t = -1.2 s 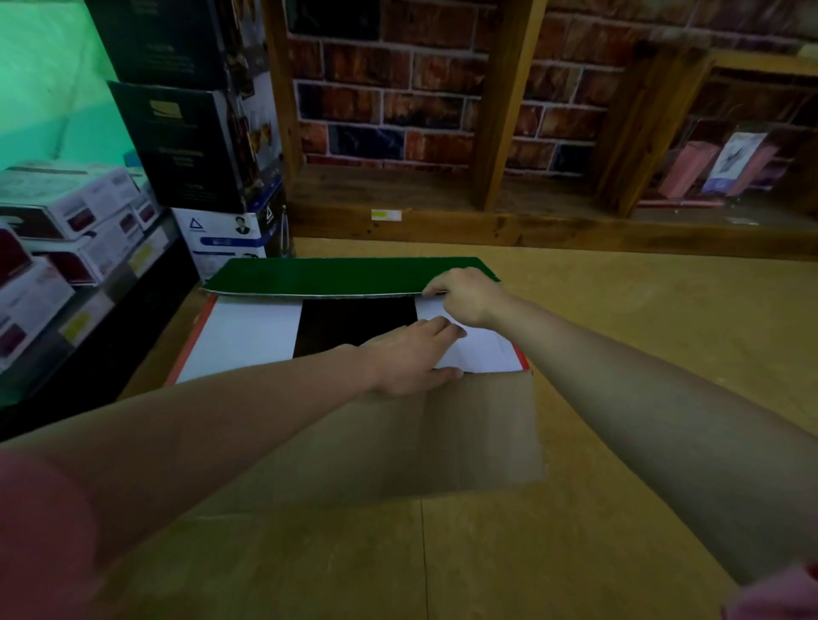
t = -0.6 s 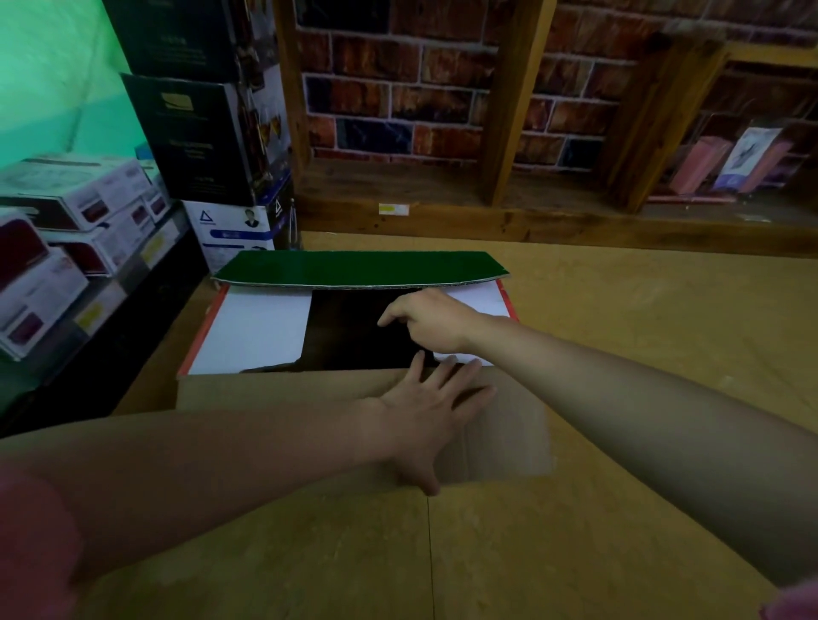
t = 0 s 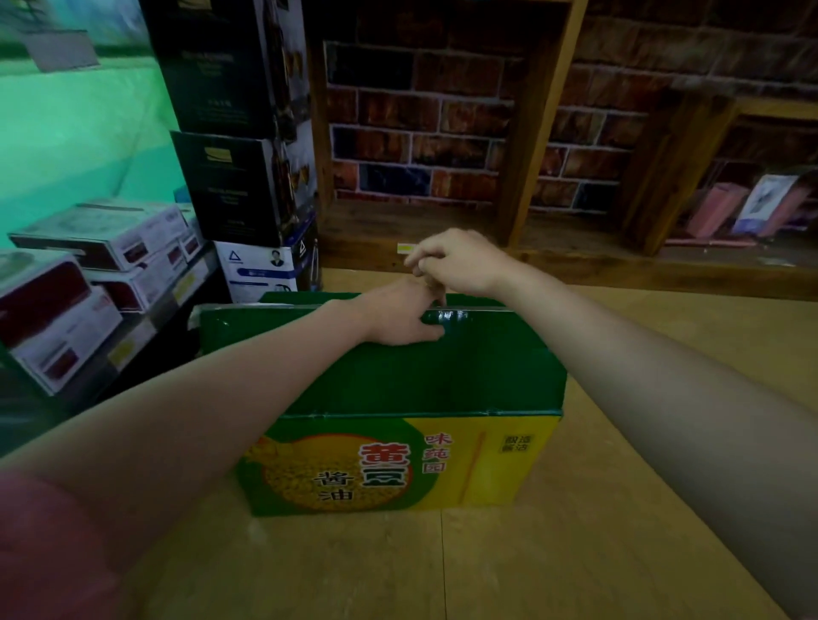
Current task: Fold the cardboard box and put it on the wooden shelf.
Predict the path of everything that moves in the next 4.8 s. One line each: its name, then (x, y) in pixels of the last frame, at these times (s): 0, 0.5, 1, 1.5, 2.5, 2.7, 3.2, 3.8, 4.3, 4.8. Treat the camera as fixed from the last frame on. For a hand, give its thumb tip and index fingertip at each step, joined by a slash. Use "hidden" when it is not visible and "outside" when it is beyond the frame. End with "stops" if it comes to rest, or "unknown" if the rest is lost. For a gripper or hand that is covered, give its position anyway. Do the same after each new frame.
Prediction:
green, yellow and red cardboard box: (390, 403) (390, 401) (382, 395) (404, 383) (423, 357) (463, 301) (487, 170) (436, 162) (453, 164) (457, 175)
left hand: (448, 328)/(444, 303) (442, 416)/(426, 348) (431, 436)/(431, 351) (369, 399)/(390, 329) (402, 310)/(364, 286) (444, 247)/(401, 224) (467, 125)/(423, 111) (421, 132)/(400, 121) (438, 139)/(420, 132) (443, 153)/(425, 146)
right hand: (422, 260)/(401, 268) (445, 351)/(419, 348) (430, 313)/(436, 294) (438, 322)/(479, 302) (451, 317)/(479, 299) (490, 259)/(513, 250) (516, 135)/(536, 126) (454, 138)/(480, 139) (469, 144)/(488, 142) (471, 159)/(487, 154)

